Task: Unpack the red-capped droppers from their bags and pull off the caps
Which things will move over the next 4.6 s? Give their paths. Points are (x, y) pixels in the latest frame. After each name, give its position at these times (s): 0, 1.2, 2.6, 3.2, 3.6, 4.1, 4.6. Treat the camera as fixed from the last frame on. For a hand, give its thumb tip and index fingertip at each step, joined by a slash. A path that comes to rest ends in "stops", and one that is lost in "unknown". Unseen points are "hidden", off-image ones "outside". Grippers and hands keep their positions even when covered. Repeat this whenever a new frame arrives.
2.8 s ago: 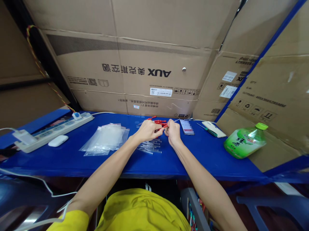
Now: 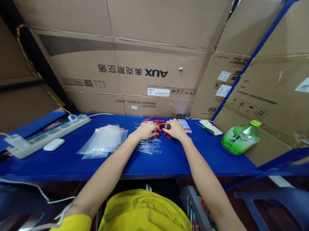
red-capped clear dropper: (155, 132) (156, 119) (163, 124) (164, 124) (161, 122) (164, 121) (167, 122)
left hand: (157, 134)/(159, 132) (155, 120)/(154, 121) (162, 126)/(156, 132) (163, 126)/(156, 131) (161, 125)/(162, 126) (162, 124)/(167, 125) (165, 123)/(160, 129)
right hand: (163, 129)/(166, 129) (163, 117)/(164, 125) (167, 115)/(171, 122) (167, 114)/(171, 122) (163, 116)/(164, 127) (163, 116)/(162, 127) (164, 116)/(169, 127)

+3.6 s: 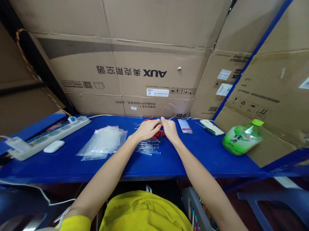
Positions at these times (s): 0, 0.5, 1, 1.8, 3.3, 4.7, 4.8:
red-capped clear dropper: (160, 123) (163, 122) (166, 122) (166, 123) (166, 124) (144, 120) (145, 120)
left hand: (160, 126)/(161, 127) (161, 124)/(166, 126) (164, 123)/(159, 129) (164, 128)/(161, 130) (166, 122)/(161, 129) (147, 119)/(146, 120) (148, 119)/(147, 121)
right hand: (162, 117)/(163, 128) (161, 117)/(161, 128) (162, 117)/(168, 127) (163, 118)/(163, 130) (168, 114)/(171, 122) (149, 140)/(148, 137) (149, 140)/(149, 137)

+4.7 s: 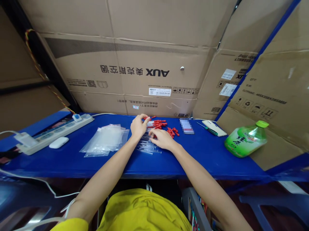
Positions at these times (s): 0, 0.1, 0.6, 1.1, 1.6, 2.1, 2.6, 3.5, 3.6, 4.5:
red-capped clear dropper: hidden hidden (157, 126) (154, 132) (155, 132) (152, 121) (159, 122) (153, 121) (153, 121) (157, 121)
left hand: (149, 118)/(148, 119) (150, 118)/(149, 120) (159, 123)/(157, 125) (158, 136)/(157, 136) (155, 136)/(156, 136) (155, 118)/(157, 118) (158, 121)/(158, 121) unknown
right hand: (150, 139)/(149, 136) (150, 139)/(150, 136) (160, 127)/(159, 127) (166, 127)/(167, 126) (165, 129)/(165, 128) (160, 125)/(158, 123) (167, 120)/(164, 129) (152, 115)/(153, 123) (152, 116)/(153, 124) (158, 116)/(161, 120)

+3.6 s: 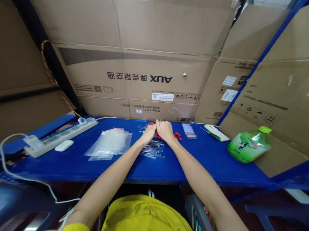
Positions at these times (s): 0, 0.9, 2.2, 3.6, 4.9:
red-capped clear dropper: (156, 125) (161, 125) (150, 123) hidden hidden
red-capped clear dropper: hidden hidden hidden (155, 126) (152, 120)
left hand: (159, 124)/(157, 130) (160, 126)/(157, 130) (154, 122)/(155, 120) (156, 124)/(155, 126) (152, 118)/(148, 115)
right hand: (156, 121)/(157, 128) (161, 120)/(164, 124) (170, 118)/(167, 120) (159, 128)/(159, 126) (161, 124)/(160, 128)

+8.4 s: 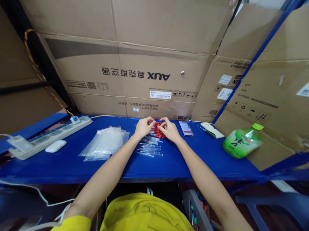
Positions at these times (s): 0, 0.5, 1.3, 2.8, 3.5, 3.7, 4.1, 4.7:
red-capped clear dropper: (156, 122) (154, 125) (155, 128) (166, 124) (154, 122) (165, 126) stops
left hand: (155, 122)/(155, 123) (157, 127)/(157, 127) (157, 130)/(159, 129) (165, 126)/(160, 133) (158, 123)/(155, 129) (164, 128)/(164, 129) (168, 125)/(161, 135) (168, 127)/(160, 134)
right hand: (158, 127)/(158, 122) (168, 126)/(168, 127) (172, 130)/(172, 132) (166, 120)/(166, 126) unknown

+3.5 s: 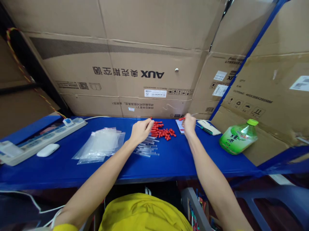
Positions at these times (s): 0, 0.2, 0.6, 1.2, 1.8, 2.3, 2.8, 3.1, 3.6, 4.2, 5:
red-capped clear dropper: (150, 122) (161, 126) (160, 126) (162, 126) (157, 124) (159, 127) (148, 122) (136, 117) (146, 120) hidden hidden
clear dropper tube: hidden hidden hidden hidden hidden hidden hidden hidden (149, 134) (156, 123) (151, 129)
left hand: (154, 123)/(151, 129) (160, 127)/(160, 128) (163, 125)/(157, 135) (163, 126)/(156, 134) (158, 125)/(156, 130) (161, 128)/(154, 135) (152, 122)/(152, 123) (141, 116)/(139, 116) (149, 116)/(148, 119) (156, 122)/(156, 122) (152, 131)/(153, 130)

